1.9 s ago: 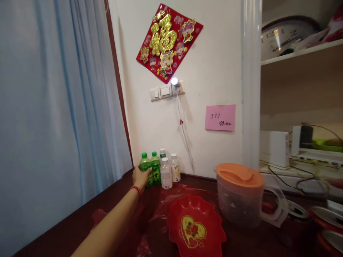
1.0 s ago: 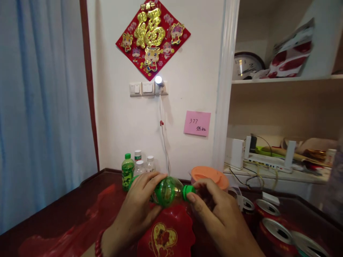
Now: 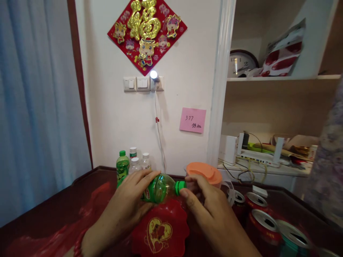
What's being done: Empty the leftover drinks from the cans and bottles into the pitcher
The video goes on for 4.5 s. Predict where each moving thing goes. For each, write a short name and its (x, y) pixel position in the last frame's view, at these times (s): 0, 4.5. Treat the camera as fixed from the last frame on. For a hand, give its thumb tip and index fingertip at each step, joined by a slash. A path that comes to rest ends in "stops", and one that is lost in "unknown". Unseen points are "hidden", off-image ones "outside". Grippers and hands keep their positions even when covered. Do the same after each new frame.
green tea bottle with green cap: (158, 188) (157, 199)
left hand: (151, 196)/(162, 173) (165, 199)/(163, 181)
right hand: (183, 189)/(182, 183) (163, 243)/(155, 242)

